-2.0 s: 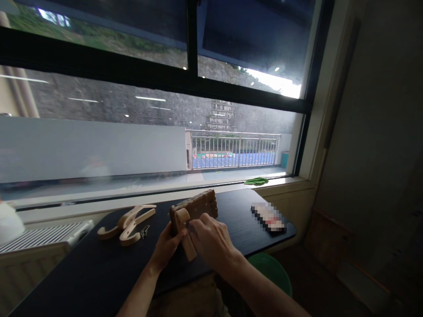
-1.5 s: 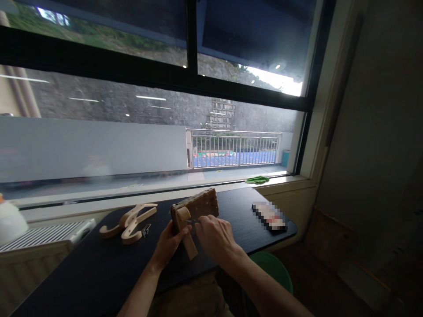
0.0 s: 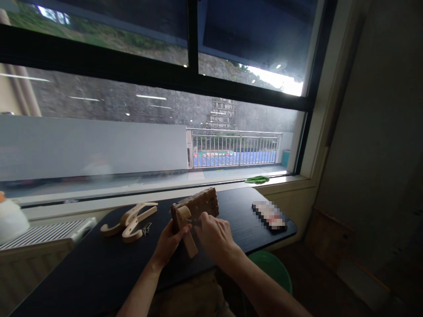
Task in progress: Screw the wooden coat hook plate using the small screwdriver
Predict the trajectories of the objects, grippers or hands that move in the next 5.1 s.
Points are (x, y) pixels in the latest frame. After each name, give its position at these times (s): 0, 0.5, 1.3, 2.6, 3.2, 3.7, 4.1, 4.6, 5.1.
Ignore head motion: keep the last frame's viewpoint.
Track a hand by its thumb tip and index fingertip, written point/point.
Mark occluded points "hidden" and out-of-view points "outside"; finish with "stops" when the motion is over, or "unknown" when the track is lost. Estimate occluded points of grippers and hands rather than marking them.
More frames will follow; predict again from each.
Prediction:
brown wooden block: (199, 203) (199, 203) (199, 203) (199, 203) (199, 202) (199, 203) (199, 203) (199, 202) (207, 189)
light wooden coat hook: (187, 232) (187, 232) (187, 232) (186, 232) (187, 231) (186, 232) (186, 232) (186, 231) (196, 205)
small black screwdriver: (196, 222) (196, 222) (196, 223) (194, 222) (196, 223) (195, 223) (196, 222) (196, 222) (210, 204)
left hand: (189, 227)/(187, 219) (189, 227)/(187, 219) (189, 227)/(187, 218) (189, 227)/(187, 219) (188, 227)/(187, 219) (189, 227)/(188, 219) (189, 227)/(188, 219) (190, 226)/(188, 219) (199, 204)/(197, 198)
right hand: (199, 226)/(203, 224) (200, 226)/(201, 221) (198, 228)/(198, 220) (198, 226)/(197, 223) (198, 229)/(199, 221) (200, 229)/(199, 226) (203, 225)/(203, 224) (201, 227)/(200, 223) (215, 210)/(213, 207)

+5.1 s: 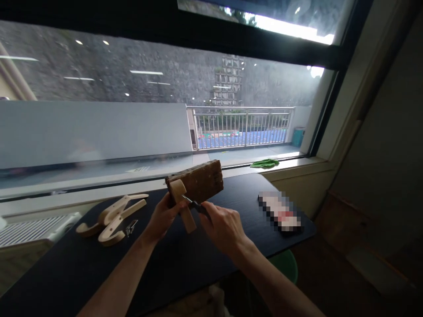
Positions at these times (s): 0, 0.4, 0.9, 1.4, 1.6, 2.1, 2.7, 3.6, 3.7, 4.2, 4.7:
brown wooden block: (198, 183) (208, 182) (204, 186) (204, 185) (206, 184) (190, 177) (185, 192) (191, 196) stops
light wooden coat hook: (183, 205) (197, 205) (192, 209) (193, 209) (196, 207) (180, 195) (176, 198) stops
small black screwdriver: (198, 207) (212, 192) (212, 191) (213, 192) (213, 194) (184, 187) (169, 167) (170, 167) (170, 167) (174, 168) (177, 169)
left hand: (186, 204)/(185, 194) (202, 198)/(198, 193) (200, 203)/(196, 203) (200, 203)/(197, 201) (201, 201)/(198, 197) (182, 188)/(182, 184) (175, 188)/(177, 183) (177, 188)/(181, 184) (177, 189)/(180, 185) (178, 187)/(182, 186) (180, 187)/(183, 187)
right hand: (204, 216)/(203, 210) (219, 197)/(214, 192) (220, 201)/(214, 194) (220, 201)/(216, 194) (220, 201)/(218, 194) (189, 191)/(186, 186) (170, 168)/(166, 162) (174, 165)/(168, 158) (174, 165)/(168, 158) (175, 166)/(175, 162) (178, 164)/(173, 161)

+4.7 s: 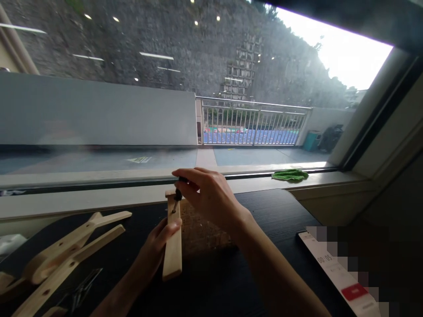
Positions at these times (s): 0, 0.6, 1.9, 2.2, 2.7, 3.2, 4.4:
brown wooden block: (200, 228) (201, 231) (202, 233) (198, 236) (199, 239) stops
left hand: (181, 218)/(186, 211) (178, 221)/(185, 210) (173, 247)/(171, 225) (174, 250)/(171, 226) (80, 264)/(89, 266) (83, 277)/(88, 280) (152, 226)/(160, 221)
right hand: (182, 184)/(173, 175) (181, 183)/(175, 178) (184, 216)/(184, 207) (183, 217)/(184, 208) (182, 217)/(185, 211) (182, 217)/(186, 212) (183, 216)/(187, 215)

